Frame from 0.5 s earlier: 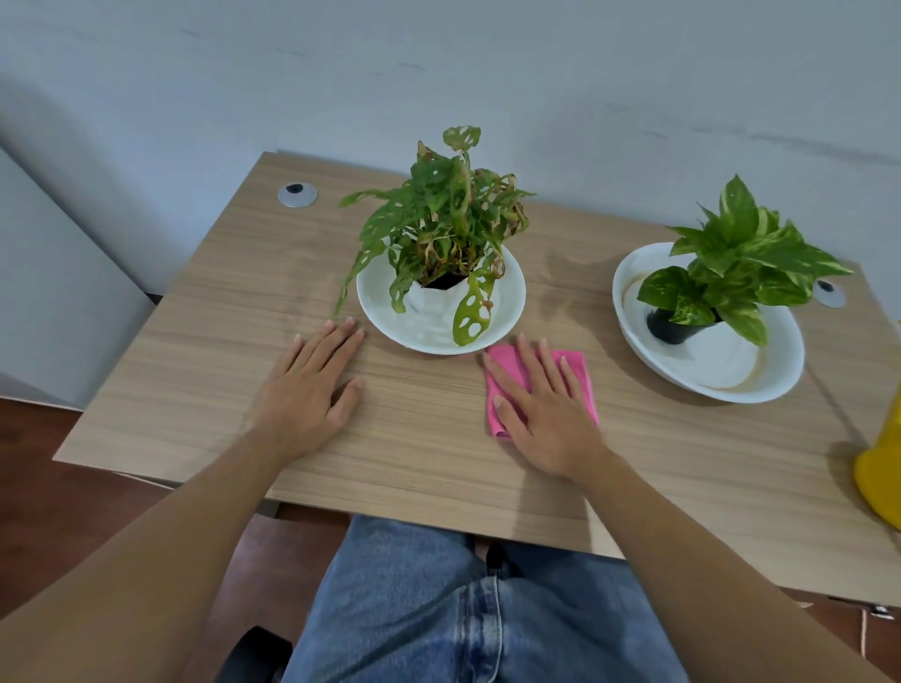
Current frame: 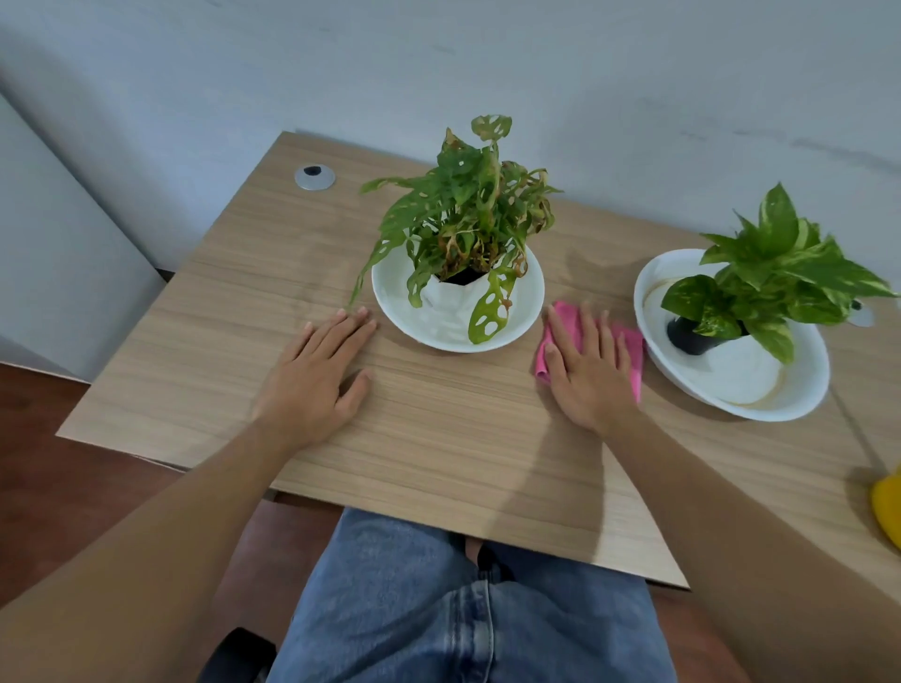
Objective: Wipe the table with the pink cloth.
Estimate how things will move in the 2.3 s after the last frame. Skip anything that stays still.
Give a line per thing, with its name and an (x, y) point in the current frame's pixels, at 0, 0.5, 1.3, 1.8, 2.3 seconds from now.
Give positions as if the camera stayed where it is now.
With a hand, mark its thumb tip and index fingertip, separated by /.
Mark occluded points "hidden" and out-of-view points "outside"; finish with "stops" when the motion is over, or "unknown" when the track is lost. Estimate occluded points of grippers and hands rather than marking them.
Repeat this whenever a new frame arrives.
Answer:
pink cloth: (590, 352) (502, 402) (320, 361) (304, 340) (309, 348)
left hand: (368, 368)/(370, 318) (288, 331)/(289, 287) (232, 325)/(241, 284) (227, 322)/(239, 285) (277, 321)/(267, 302)
right hand: (552, 344)/(556, 304) (460, 404)/(467, 356) (273, 369)/(272, 318) (255, 347)/(263, 299) (342, 398)/(341, 351)

